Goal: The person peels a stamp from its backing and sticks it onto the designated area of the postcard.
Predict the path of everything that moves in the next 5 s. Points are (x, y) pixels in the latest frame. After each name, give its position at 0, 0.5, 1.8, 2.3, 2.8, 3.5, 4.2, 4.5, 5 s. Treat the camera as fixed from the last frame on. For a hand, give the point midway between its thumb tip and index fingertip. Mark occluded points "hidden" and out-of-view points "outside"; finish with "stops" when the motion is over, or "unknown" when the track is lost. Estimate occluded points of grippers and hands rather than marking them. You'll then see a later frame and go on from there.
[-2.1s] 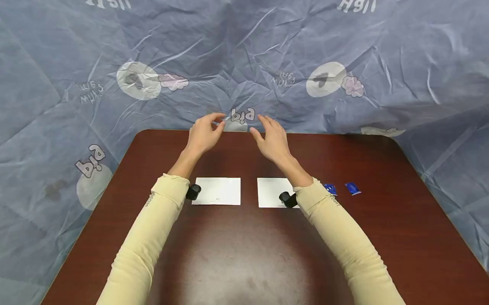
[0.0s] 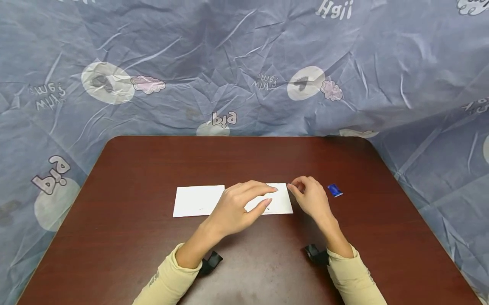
blue postage stamp: hidden hidden (309, 192) (309, 192) (312, 191) (295, 184) (270, 185) (261, 184) (249, 179)
left hand: (278, 196) (285, 206) (290, 212) (287, 209) (284, 206) (274, 192) (266, 185) (260, 187) (248, 180)
right hand: (296, 186) (318, 190) (318, 192) (318, 191) (320, 188) (300, 185) (274, 189) (264, 186) (250, 181)

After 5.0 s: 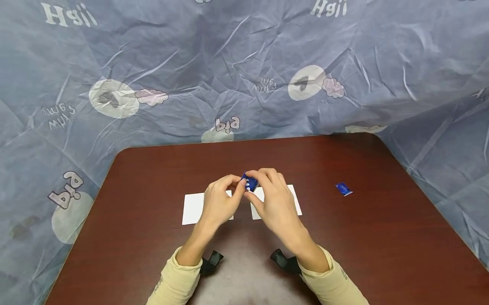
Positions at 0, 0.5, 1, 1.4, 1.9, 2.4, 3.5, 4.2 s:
left hand: (250, 183) (252, 184) (252, 180) (252, 173) (253, 176) (248, 170) (253, 177) (254, 176)

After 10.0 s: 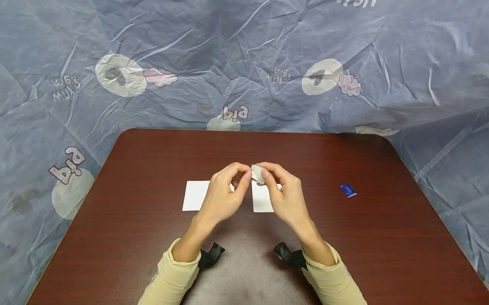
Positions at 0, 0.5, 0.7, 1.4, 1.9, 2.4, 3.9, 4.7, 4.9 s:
blue postage stamp: (259, 174) (261, 173) (262, 172) (268, 168) (271, 167) (272, 165) (269, 166) stops
small white backing paper: hidden (254, 179) (255, 177) (258, 176) (259, 173) (251, 165) (173, 136) (152, 150) (150, 153)
left hand: (257, 176) (257, 175) (257, 176) (258, 177) (256, 175) (249, 169) (174, 143) (153, 155) (152, 159)
right hand: (264, 170) (266, 168) (269, 167) (275, 163) (278, 161) (281, 159) (277, 160) stops

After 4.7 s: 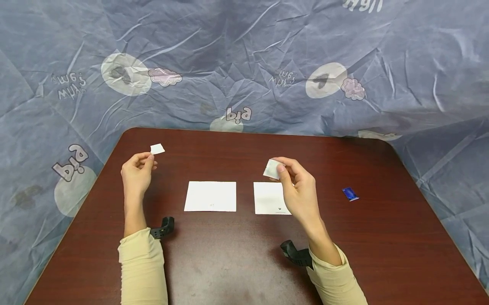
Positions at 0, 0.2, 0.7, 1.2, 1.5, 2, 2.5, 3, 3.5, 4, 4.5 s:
blue postage stamp: (273, 169) (273, 169) (274, 169) (274, 169) (274, 169) (275, 169) (275, 169) (275, 169) (270, 173) (265, 174) (261, 173)
small white backing paper: (157, 149) (155, 152) (152, 163) (153, 171) stops
left hand: (157, 155) (155, 158) (152, 169) (152, 173) (149, 173) (140, 151) (154, 139) (222, 156) (271, 186) (270, 183) (267, 178)
right hand: (281, 164) (281, 163) (281, 164) (282, 164) (282, 163) (283, 163) (283, 163) (283, 163) (277, 167) (272, 171) (267, 173)

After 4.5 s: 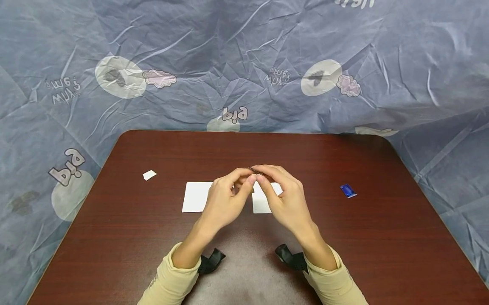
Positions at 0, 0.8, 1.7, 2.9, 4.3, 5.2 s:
blue postage stamp: (255, 172) (255, 171) (255, 175) (245, 181) (237, 178) (233, 183)
left hand: (261, 177) (258, 177) (257, 179) (250, 174) (228, 179) (225, 196)
right hand: (261, 172) (258, 174) (257, 176) (254, 181) (245, 177) (241, 183)

